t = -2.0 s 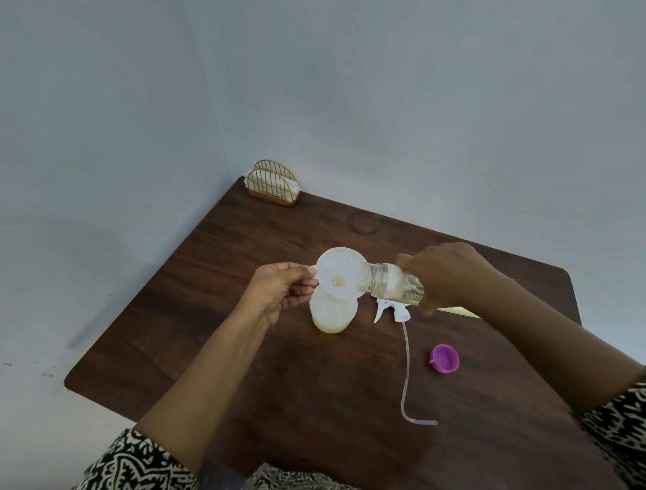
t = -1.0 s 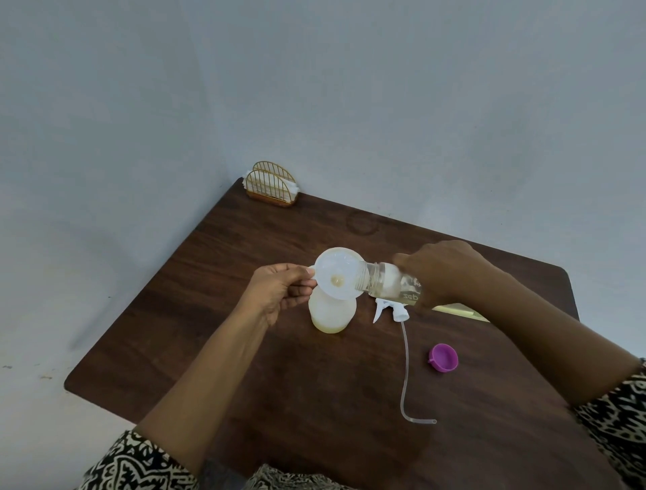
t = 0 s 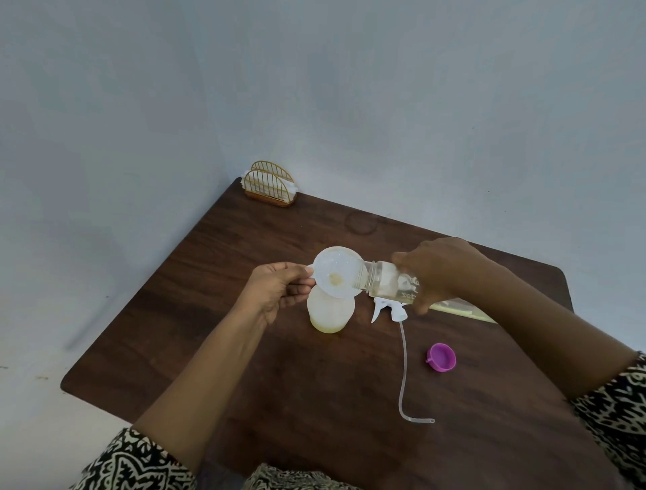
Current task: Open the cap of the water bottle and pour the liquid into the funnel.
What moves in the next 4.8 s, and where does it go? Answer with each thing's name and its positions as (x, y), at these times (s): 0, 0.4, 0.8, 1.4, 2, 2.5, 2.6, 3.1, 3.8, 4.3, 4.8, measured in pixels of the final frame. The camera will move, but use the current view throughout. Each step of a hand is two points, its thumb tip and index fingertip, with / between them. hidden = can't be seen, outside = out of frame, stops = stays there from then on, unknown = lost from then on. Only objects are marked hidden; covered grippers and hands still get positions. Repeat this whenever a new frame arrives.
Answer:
clear water bottle: (421, 288) (420, 287) (421, 291) (422, 293) (422, 289) (421, 288) (421, 288) (421, 290) (414, 313) (424, 307) (414, 310)
white plastic funnel: (338, 272) (338, 269) (340, 269) (342, 273) (338, 272) (337, 271) (338, 271) (341, 269) (348, 276) (350, 282) (350, 281)
right hand: (412, 304)/(397, 264) (412, 303)/(397, 263) (409, 307)/(396, 266) (410, 308)/(398, 269) (410, 306)/(394, 265) (413, 303)/(397, 264) (413, 303)/(398, 265) (408, 307)/(395, 265) (394, 327)/(394, 291) (402, 320)/(402, 284) (398, 326)/(399, 289)

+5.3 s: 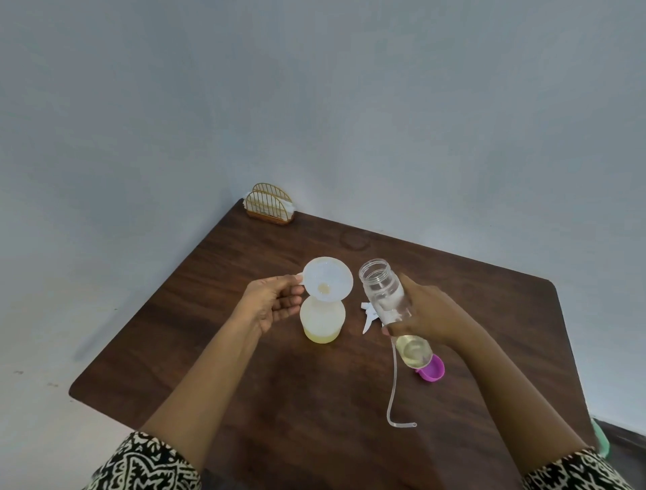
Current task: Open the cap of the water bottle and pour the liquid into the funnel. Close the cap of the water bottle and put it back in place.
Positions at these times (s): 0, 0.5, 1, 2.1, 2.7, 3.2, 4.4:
clear water bottle: (397, 313) (397, 284) (352, 268) (331, 336) (329, 341) (315, 338) (313, 315)
purple bottle cap: (431, 369) (431, 369) (431, 369) (420, 362) (361, 231) (334, 257) (337, 241)
left hand: (304, 277)/(303, 282) (300, 272)/(299, 279) (356, 279)/(337, 239) (356, 329)/(346, 306) (371, 327)/(350, 300) (353, 321)/(340, 292) (347, 298)/(338, 276)
right hand: (382, 328)/(385, 289) (375, 297)/(385, 250) (328, 287)/(357, 240) (416, 371)/(418, 350) (374, 232)/(376, 221) (340, 266)/(310, 232) (343, 257)/(309, 232)

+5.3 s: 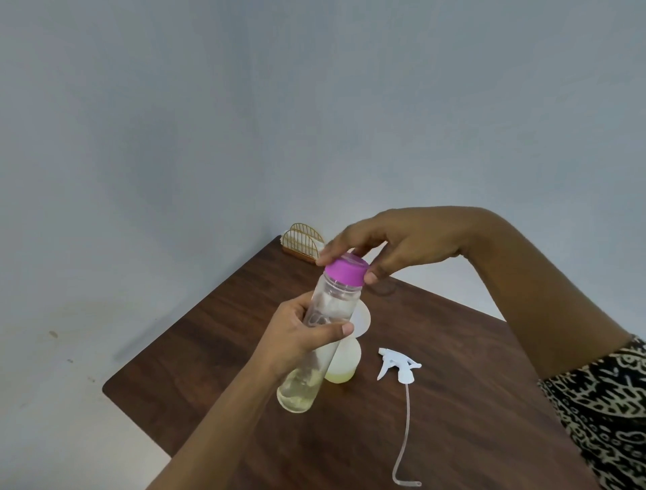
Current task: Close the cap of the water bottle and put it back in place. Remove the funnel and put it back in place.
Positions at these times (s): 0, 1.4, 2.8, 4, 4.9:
clear water bottle: (321, 337) (305, 321) (352, 240) (330, 228) (330, 228)
purple bottle cap: (347, 270) (324, 255) (357, 211) (331, 203) (331, 203)
white plastic funnel: (358, 318) (358, 318) (358, 318) (358, 318) (339, 316)
left hand: (357, 325)/(348, 302) (340, 313)/(333, 290) (322, 330)/(309, 299) (310, 329)/(309, 300) (348, 353)/(339, 329)
right hand: (363, 283)/(318, 262) (299, 258)/(315, 250) (341, 257)/(355, 244) (324, 266)/(311, 260) (337, 297)/(333, 299)

